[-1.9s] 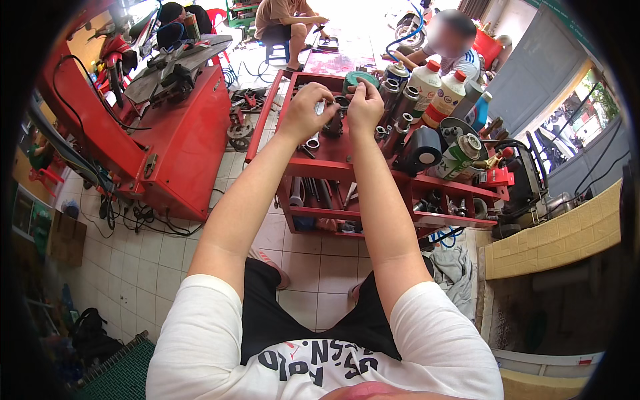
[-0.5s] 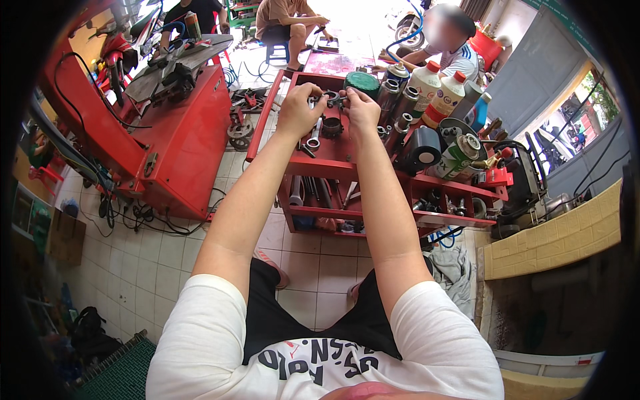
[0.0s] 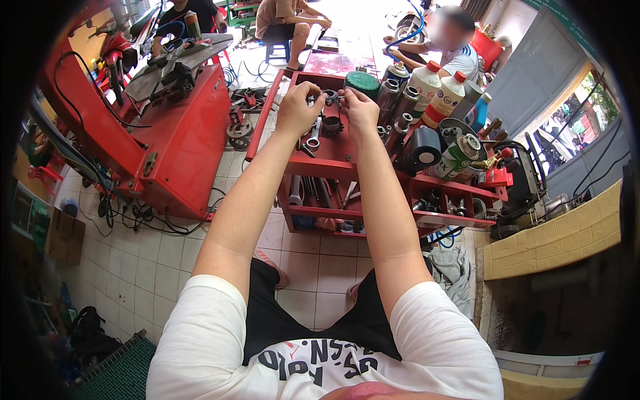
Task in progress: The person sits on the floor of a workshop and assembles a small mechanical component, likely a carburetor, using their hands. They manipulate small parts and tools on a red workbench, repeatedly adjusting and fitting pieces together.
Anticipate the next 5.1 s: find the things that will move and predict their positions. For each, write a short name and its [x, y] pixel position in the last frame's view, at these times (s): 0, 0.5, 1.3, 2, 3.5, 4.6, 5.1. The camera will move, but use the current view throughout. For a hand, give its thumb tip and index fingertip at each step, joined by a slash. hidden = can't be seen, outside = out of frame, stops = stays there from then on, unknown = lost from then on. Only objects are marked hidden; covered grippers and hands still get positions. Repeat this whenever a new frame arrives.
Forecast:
small metal bolt: [341, 93] [342, 93] [330, 89] [330, 92] [315, 88] hidden hidden
left hand: [326, 96]/[318, 93] [327, 96]/[319, 93] [314, 91]/[312, 90] [312, 90]/[309, 89] [314, 92]/[314, 84] [325, 105]/[319, 89] [325, 105]/[320, 92]
right hand: [346, 90]/[343, 88] [347, 89]/[344, 87] [332, 91]/[332, 88] [329, 96]/[332, 93] [339, 99]/[326, 96] [337, 101]/[326, 99] [334, 102]/[323, 99]

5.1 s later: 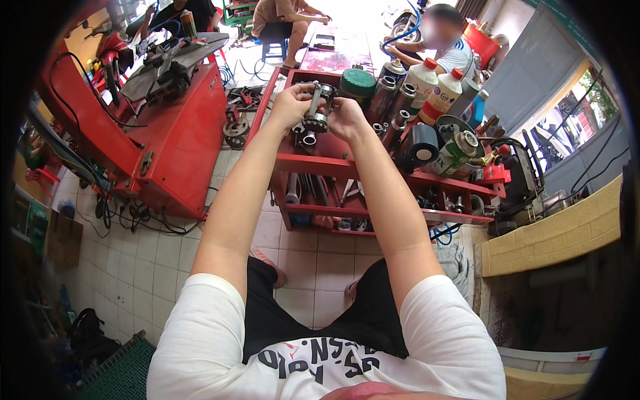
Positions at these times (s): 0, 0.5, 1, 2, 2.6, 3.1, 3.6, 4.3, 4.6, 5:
left hand: [322, 102]/[317, 88] [320, 97]/[319, 92] [305, 84]/[307, 78] [324, 107]/[322, 99] [324, 107]/[325, 100] [321, 108]/[319, 95] [326, 105]/[325, 83] [324, 103]/[322, 96] stops

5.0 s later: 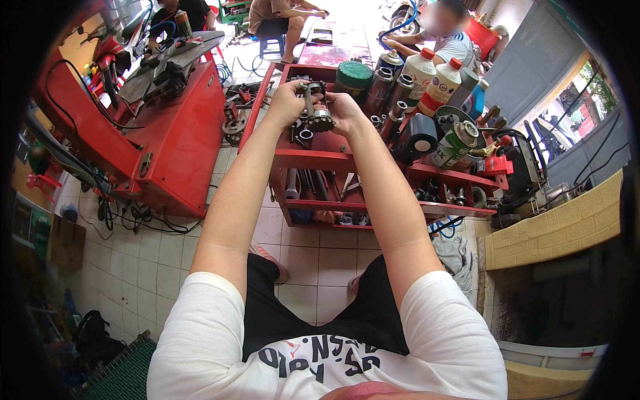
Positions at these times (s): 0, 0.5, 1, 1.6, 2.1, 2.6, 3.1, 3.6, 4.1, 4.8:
cylindrical metal part with two rings and a toothed end: [316, 106] [315, 107] [319, 108] [317, 108] [314, 107] [317, 107] [315, 107] [312, 84] [307, 93] [308, 92]
left hand: [319, 97]/[316, 89] [319, 97]/[316, 91] [318, 98]/[313, 92] [314, 99]/[315, 90] [315, 94]/[315, 90] [312, 94]/[312, 88] [312, 98]/[312, 86] [311, 77]/[312, 66] [305, 81]/[309, 71] [306, 83]/[310, 71]
right hand: [320, 93]/[315, 93] [319, 91]/[313, 92] [325, 88]/[317, 94] [326, 85]/[317, 92] [325, 91]/[317, 95] [325, 88]/[318, 94] [323, 89]/[315, 95] [321, 70]/[313, 76] [318, 77]/[309, 83] [317, 74]/[308, 81]

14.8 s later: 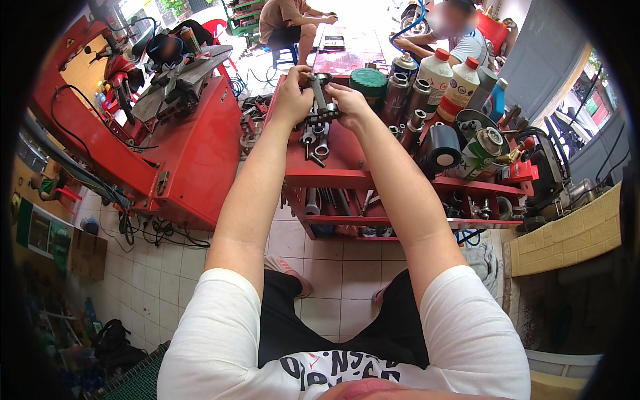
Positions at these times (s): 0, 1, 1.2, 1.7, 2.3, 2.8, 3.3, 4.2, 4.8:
cylindrical metal part with two rings and a toothed end: [321, 98] [314, 100] [316, 100] [316, 101] [304, 98] [303, 98] [306, 99] stops
left hand: [309, 85]/[305, 70] [297, 67]/[316, 80] [300, 66]/[317, 80] [307, 70]/[317, 81] [290, 68]/[304, 78] [291, 68]/[305, 77] [292, 69]/[307, 78] [299, 70]/[311, 81] [301, 70]/[312, 82]
right hand: [324, 85]/[322, 83] [316, 87]/[315, 83] [318, 89]/[317, 83] [315, 91]/[324, 90] [307, 96]/[307, 85] [306, 97]/[307, 89] [306, 99]/[308, 90] [312, 96]/[313, 90] [311, 98]/[314, 91]

